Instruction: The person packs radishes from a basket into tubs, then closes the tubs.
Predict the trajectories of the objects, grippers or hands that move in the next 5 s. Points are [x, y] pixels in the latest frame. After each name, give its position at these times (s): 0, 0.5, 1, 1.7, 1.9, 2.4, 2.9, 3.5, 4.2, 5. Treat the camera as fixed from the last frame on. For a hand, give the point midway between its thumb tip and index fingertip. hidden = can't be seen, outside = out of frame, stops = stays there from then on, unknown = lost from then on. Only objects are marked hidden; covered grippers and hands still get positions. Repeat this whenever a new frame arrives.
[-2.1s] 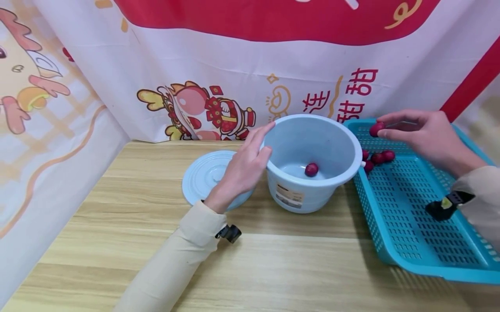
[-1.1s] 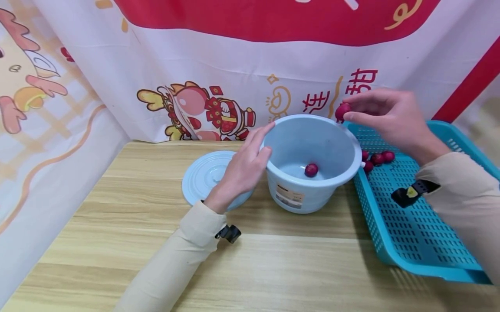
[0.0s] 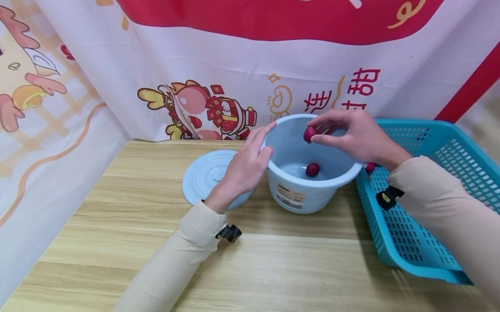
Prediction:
red radish: [310, 134] [310, 138] [309, 139] [310, 140] [309, 140] [309, 141] [315, 163] [319, 170] [325, 179] [325, 179]
right hand: [306, 133] [306, 136] [306, 138] [305, 139] [305, 139] [305, 140] [306, 141] [312, 133] [371, 122] [388, 141]

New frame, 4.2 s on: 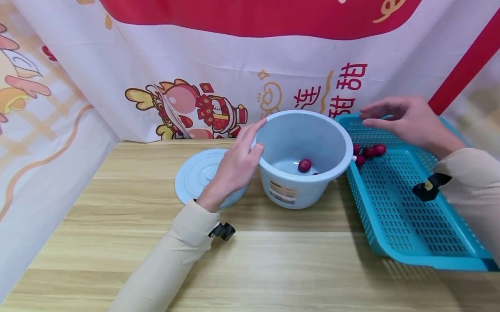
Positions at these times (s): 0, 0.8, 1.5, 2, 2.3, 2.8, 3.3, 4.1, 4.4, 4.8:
red radish: [380, 150] [380, 150] [380, 150] [378, 153] [377, 143] [370, 119] [358, 105] [325, 112] [311, 123] [304, 134]
right hand: [359, 117] [376, 135] [375, 145] [371, 150] [370, 140] [367, 116] [358, 104] [323, 112] [310, 122] [304, 134]

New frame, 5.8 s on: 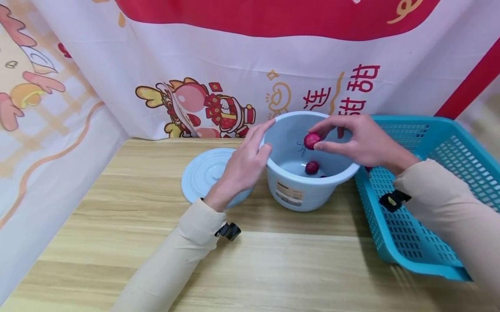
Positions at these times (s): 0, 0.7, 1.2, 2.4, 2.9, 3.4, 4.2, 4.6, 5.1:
red radish: [312, 140] [311, 140] [311, 140] [289, 164] stops
right hand: [308, 140] [308, 140] [309, 139] [309, 141] [309, 140] [341, 120] [381, 123] [378, 139] [373, 151]

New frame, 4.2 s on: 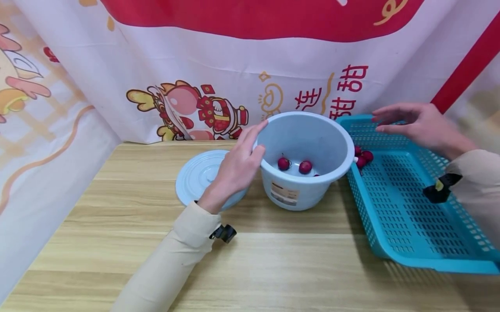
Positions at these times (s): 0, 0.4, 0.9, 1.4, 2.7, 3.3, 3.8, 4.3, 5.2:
red radish: [367, 156] [367, 156] [367, 156] [367, 156] [360, 114] [332, 113] [313, 126] [309, 130] [309, 133]
right hand: [370, 122] [368, 137] [364, 149] [361, 154] [358, 113] [329, 112] [309, 127] [305, 131] [305, 134]

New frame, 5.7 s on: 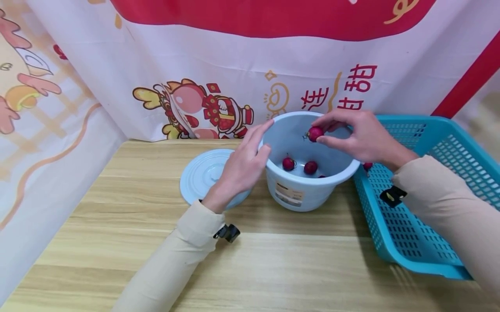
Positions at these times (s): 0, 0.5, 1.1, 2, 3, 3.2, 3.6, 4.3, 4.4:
red radish: [316, 133] [316, 134] [304, 173] hidden hidden hidden hidden hidden hidden
red radish: [367, 166] [367, 166] [367, 166] [367, 166] [367, 166] [367, 166] [369, 163] [374, 149] [377, 142]
right hand: [311, 135] [311, 135] [312, 136] [324, 122] [372, 141] [367, 148] [363, 159] [369, 145] [372, 139]

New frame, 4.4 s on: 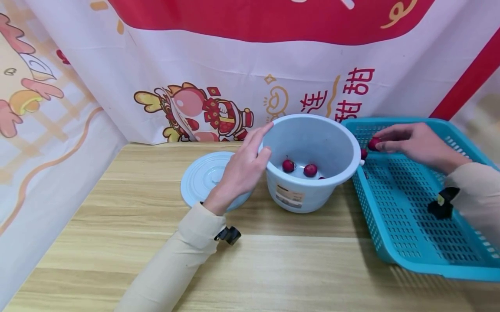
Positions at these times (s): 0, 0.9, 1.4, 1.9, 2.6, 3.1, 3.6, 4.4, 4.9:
red radish: [374, 144] [350, 109] [327, 115] [316, 122] [314, 128] [313, 129] [313, 129] [313, 130] [292, 174]
right hand: [370, 141] [347, 109] [326, 115] [314, 123] [311, 130] stops

